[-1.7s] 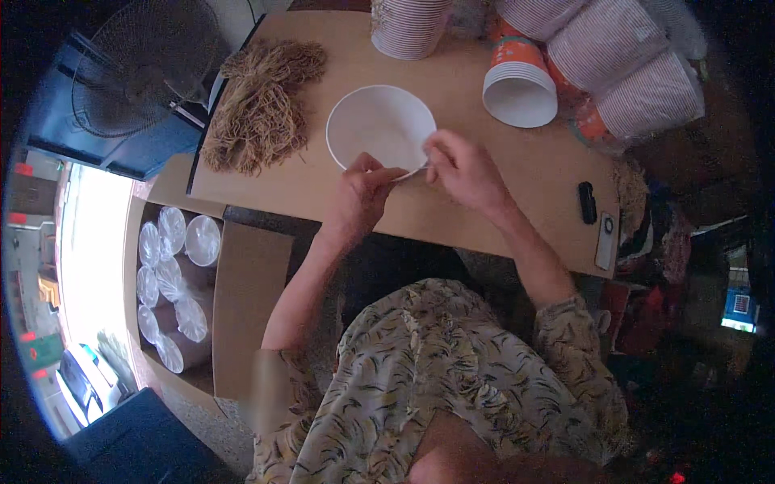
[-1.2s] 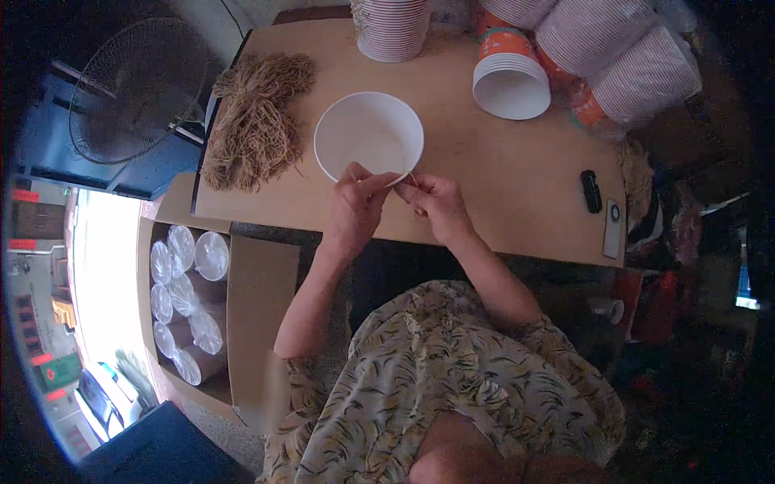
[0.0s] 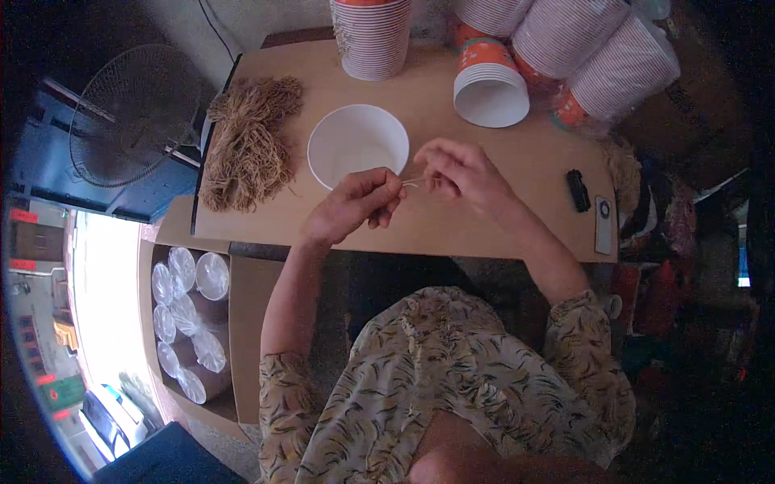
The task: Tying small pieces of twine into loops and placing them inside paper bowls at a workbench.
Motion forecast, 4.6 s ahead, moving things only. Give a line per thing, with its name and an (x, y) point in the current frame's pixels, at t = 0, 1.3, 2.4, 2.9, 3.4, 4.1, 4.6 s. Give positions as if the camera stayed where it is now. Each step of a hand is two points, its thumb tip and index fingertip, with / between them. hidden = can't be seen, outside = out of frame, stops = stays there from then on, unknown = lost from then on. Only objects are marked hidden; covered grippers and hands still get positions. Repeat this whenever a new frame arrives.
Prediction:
short piece of tan twine: (411, 183) (403, 183) (395, 193) (395, 194) (389, 189) (397, 190) (401, 190)
left hand: (398, 183)/(397, 200) (393, 195)/(398, 190) (390, 198)/(386, 188) (387, 197)/(384, 193) (380, 190)/(383, 186) (390, 192)/(394, 190) (397, 199)/(399, 193)
right hand: (425, 163)/(417, 174) (413, 173)/(408, 176) (402, 186)/(406, 192) (401, 182)/(404, 191) (401, 201)/(397, 190) (408, 196)/(409, 193) (408, 187)/(409, 196)

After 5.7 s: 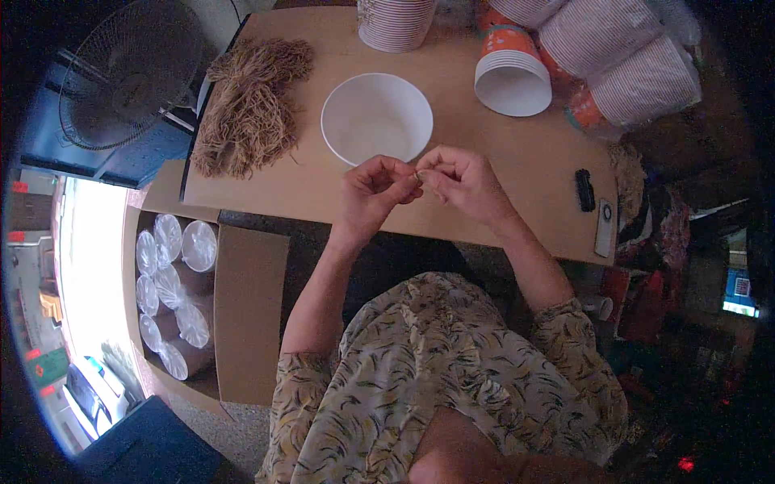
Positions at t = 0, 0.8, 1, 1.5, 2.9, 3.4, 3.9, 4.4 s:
short piece of tan twine: (418, 173) (419, 177) (421, 175) (421, 176) (422, 160) (420, 177) (420, 184) (434, 179)
left hand: (410, 176)/(410, 172) (414, 181)/(411, 175) (414, 180)/(410, 176) (413, 179)/(410, 177) (415, 171)/(421, 158) (410, 184)/(411, 171) (397, 193)/(400, 179) (394, 174)/(394, 163)
right hand: (424, 175)/(420, 174) (424, 176)/(424, 177) (429, 170)/(428, 175) (426, 166)/(422, 172) (431, 148)/(426, 149) (429, 175)/(429, 172) (443, 187)/(451, 187) (487, 193)/(489, 194)

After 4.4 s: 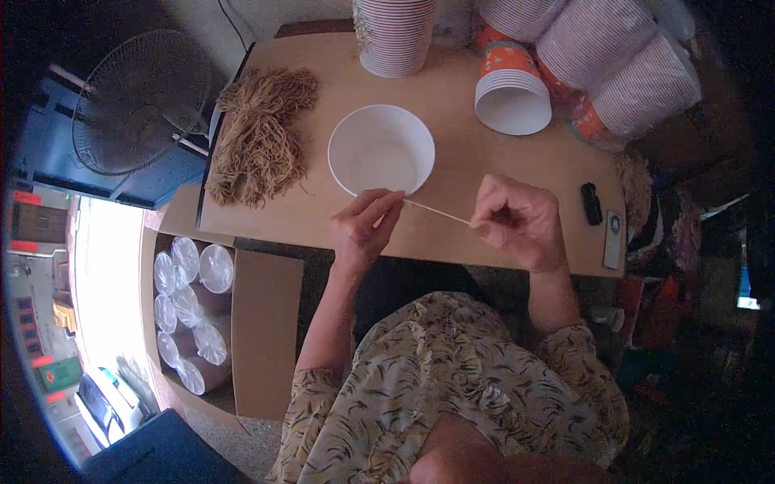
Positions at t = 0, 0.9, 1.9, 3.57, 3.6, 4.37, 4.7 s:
orange paper bowl with white interior: (381, 151) (381, 146) (376, 147) (381, 185) (382, 184) (364, 170) (368, 172)
short piece of tan twine: (434, 211) (440, 143) (399, 220) (382, 158) (384, 159) (359, 172) (363, 167)
left hand: (398, 204)/(398, 194) (423, 169)/(431, 163) (390, 227)/(387, 224) (353, 189)/(356, 180) (355, 191)/(358, 183) (366, 239)/(374, 220) (369, 244)/(376, 223)
right hand: (480, 226)/(483, 226) (463, 141)/(445, 130) (405, 220)/(399, 209) (410, 158)/(406, 151) (410, 160)/(407, 154) (401, 203)/(406, 198) (400, 205)/(408, 199)

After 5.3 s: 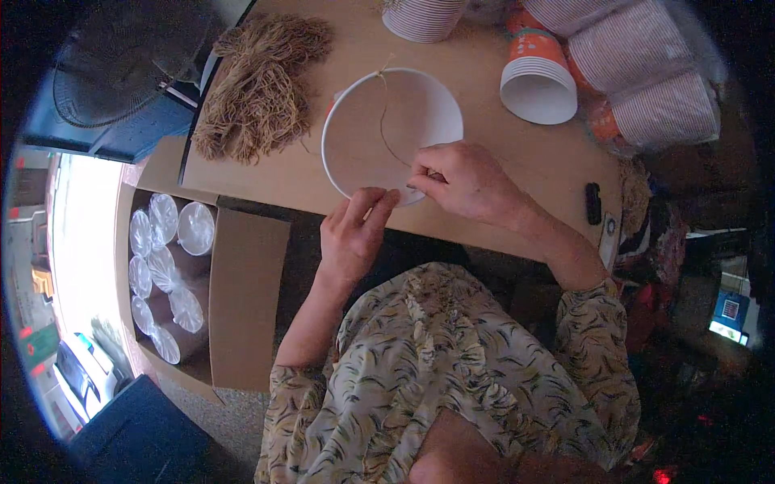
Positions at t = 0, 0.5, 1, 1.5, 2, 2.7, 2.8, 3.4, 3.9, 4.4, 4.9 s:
orange paper bowl with white interior: (392, 138) (393, 135) (398, 123) (405, 124) (402, 129) (423, 131) (422, 131) (430, 144) (421, 137) (432, 139) (453, 149)
short piece of tan twine: (383, 133) (405, 149) (411, 149) (398, 150) (397, 135) (416, 145) (423, 149) (427, 157) (440, 150) (436, 143) (430, 146)
left hand: (377, 215)/(395, 194) (390, 192)/(391, 187) (392, 184)/(407, 174) (395, 186)/(413, 175) (421, 188)/(418, 175) (422, 179)/(417, 166) (426, 180)/(419, 167) (431, 175)/(434, 166) (420, 159)/(428, 152) (418, 154)/(425, 156) (417, 156)/(419, 147)
right hand: (417, 182)/(425, 176) (423, 187)/(425, 184) (424, 179)/(423, 171) (410, 187)/(401, 189) (412, 192)/(411, 193) (445, 202)/(441, 194) (437, 205)/(434, 198) (441, 171)/(442, 168) (456, 140)/(463, 148) (451, 135)/(448, 136) (434, 134)/(433, 140)

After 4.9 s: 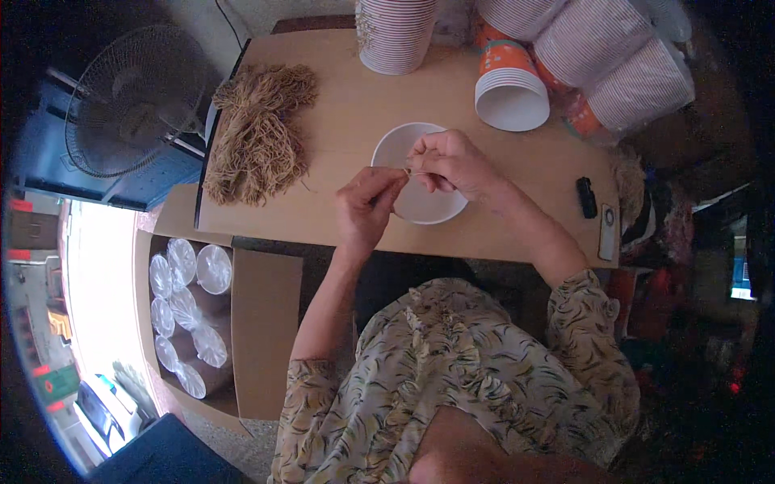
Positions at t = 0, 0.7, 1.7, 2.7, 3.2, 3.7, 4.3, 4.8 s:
right hand: (411, 161)/(413, 166) (413, 168)/(421, 177) (416, 169)/(422, 177) (427, 186)/(426, 177) (423, 194)/(424, 183) (427, 191)/(431, 178) (429, 190)/(431, 184) (431, 184)/(432, 179)

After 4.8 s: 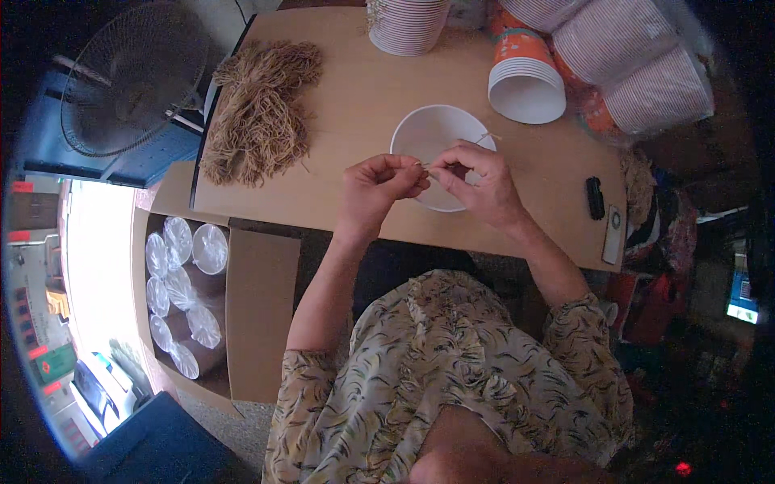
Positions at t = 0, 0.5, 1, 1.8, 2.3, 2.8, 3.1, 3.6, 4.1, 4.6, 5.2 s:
short piece of tan twine: (426, 168) (432, 168) (436, 168) (435, 175) (433, 181) (434, 178) (434, 174) (434, 172) (438, 175) (441, 172) (441, 159)
left hand: (414, 168)/(416, 164) (428, 176)/(426, 170) (430, 177)/(429, 171) (429, 181)/(426, 176) (428, 183)/(425, 181) (425, 178)/(423, 177) (424, 179)/(423, 177) (427, 178)/(428, 168) (431, 183)/(433, 189) (428, 185)/(435, 183) (440, 175)/(440, 172)
right hand: (439, 173)/(439, 168) (440, 168)/(439, 169) (445, 167)/(444, 173) (443, 177)/(434, 174) (440, 185)/(443, 182) (451, 172)/(444, 170) (442, 172)/(436, 172) (445, 169)/(444, 169) (448, 173)/(444, 169) (449, 166)/(447, 166) (450, 162)/(443, 158)

